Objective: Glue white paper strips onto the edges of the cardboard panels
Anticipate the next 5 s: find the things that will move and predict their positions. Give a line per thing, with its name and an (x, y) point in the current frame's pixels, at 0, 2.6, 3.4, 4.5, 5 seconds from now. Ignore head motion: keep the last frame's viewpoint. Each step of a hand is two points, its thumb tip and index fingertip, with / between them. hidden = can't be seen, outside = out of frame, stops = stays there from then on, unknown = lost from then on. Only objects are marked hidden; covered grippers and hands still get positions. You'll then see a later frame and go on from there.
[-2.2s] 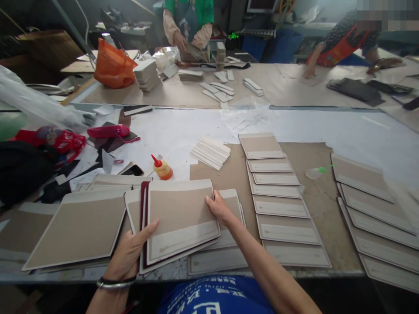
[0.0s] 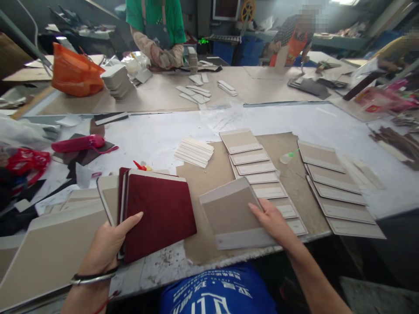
stack of beige and maroon panels: (156, 214) (201, 176) stops
white-edged cardboard panel: (240, 140) (232, 145) (234, 143) (233, 145) hidden
white-edged cardboard panel: (249, 157) (249, 157) (249, 157) (245, 143) (234, 141)
white-edged cardboard panel: (255, 168) (255, 168) (255, 168) (255, 168) (253, 158)
left hand: (143, 214)/(139, 210) (211, 165)/(205, 162) (226, 144)/(225, 144) (243, 142)/(238, 141) (230, 137)/(226, 142)
right hand: (250, 206)/(246, 203) (250, 139)/(256, 137) (252, 132)/(250, 135) (243, 111)/(239, 111) (265, 158)/(269, 154)

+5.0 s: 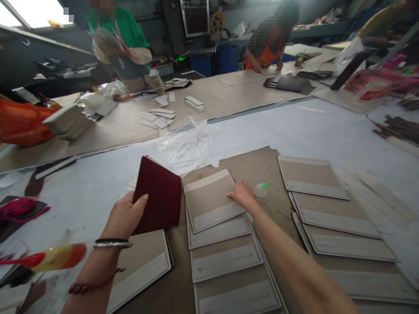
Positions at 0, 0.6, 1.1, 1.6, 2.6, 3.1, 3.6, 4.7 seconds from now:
white-edged cardboard panel: (159, 197) (138, 215) hidden hidden hidden hidden hidden hidden
white-edged cardboard panel: (213, 199) (213, 182) (175, 217) (168, 221) hidden hidden hidden hidden
white-edged cardboard panel: (219, 231) (219, 231) (219, 231) (221, 211) (166, 223) (169, 222) (150, 250) hidden
white-edged cardboard panel: (226, 257) (226, 257) (226, 257) (226, 257) (225, 237) (226, 233) (231, 216) hidden
white-edged cardboard panel: (236, 292) (236, 292) (236, 292) (236, 292) (236, 292) (236, 292) (236, 292) (239, 282)
left hand: (148, 195)/(148, 199) (121, 221)/(126, 210) (146, 239)/(147, 231) (150, 233)/(147, 227) (149, 222)/(149, 221) (154, 224)/(151, 222) (134, 256)/(136, 243) unknown
right hand: (229, 196)/(238, 187) (231, 177)/(231, 180) (218, 198)/(217, 201) (229, 191)/(233, 187) (246, 221)/(249, 221) (242, 218)/(245, 213) (261, 218)/(263, 213) (245, 238)/(255, 238)

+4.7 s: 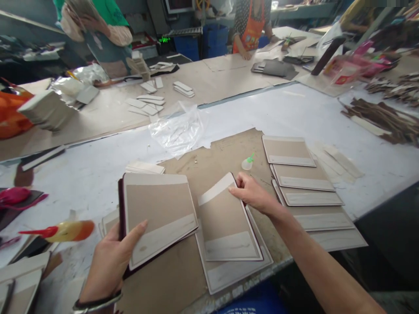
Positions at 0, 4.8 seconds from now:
right hand: (232, 193)/(239, 191) (330, 177)/(323, 175)

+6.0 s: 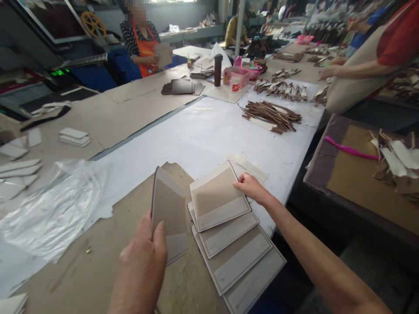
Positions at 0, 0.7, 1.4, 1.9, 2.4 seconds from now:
white-edged cardboard panel: (218, 196) (182, 240) outside hidden hidden
white-edged cardboard panel: (228, 232) (221, 216) (218, 210) (192, 261) outside
white-edged cardboard panel: (239, 260) (239, 260) (239, 260) (227, 238) (225, 237)
left hand: (159, 224)/(157, 212) (176, 239)/(175, 236) outside unknown
right hand: (235, 184)/(239, 184) (243, 206)/(246, 206) (259, 206)/(263, 205) (243, 261)/(244, 262) (262, 246)/(266, 246)

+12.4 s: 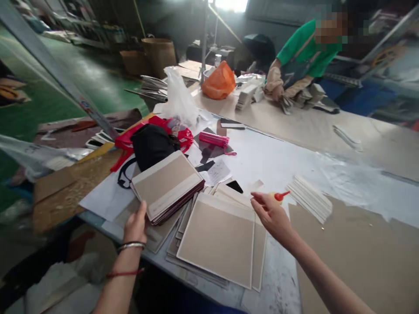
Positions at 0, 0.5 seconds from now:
right hand: (252, 202)/(250, 196) (261, 230)/(250, 229)

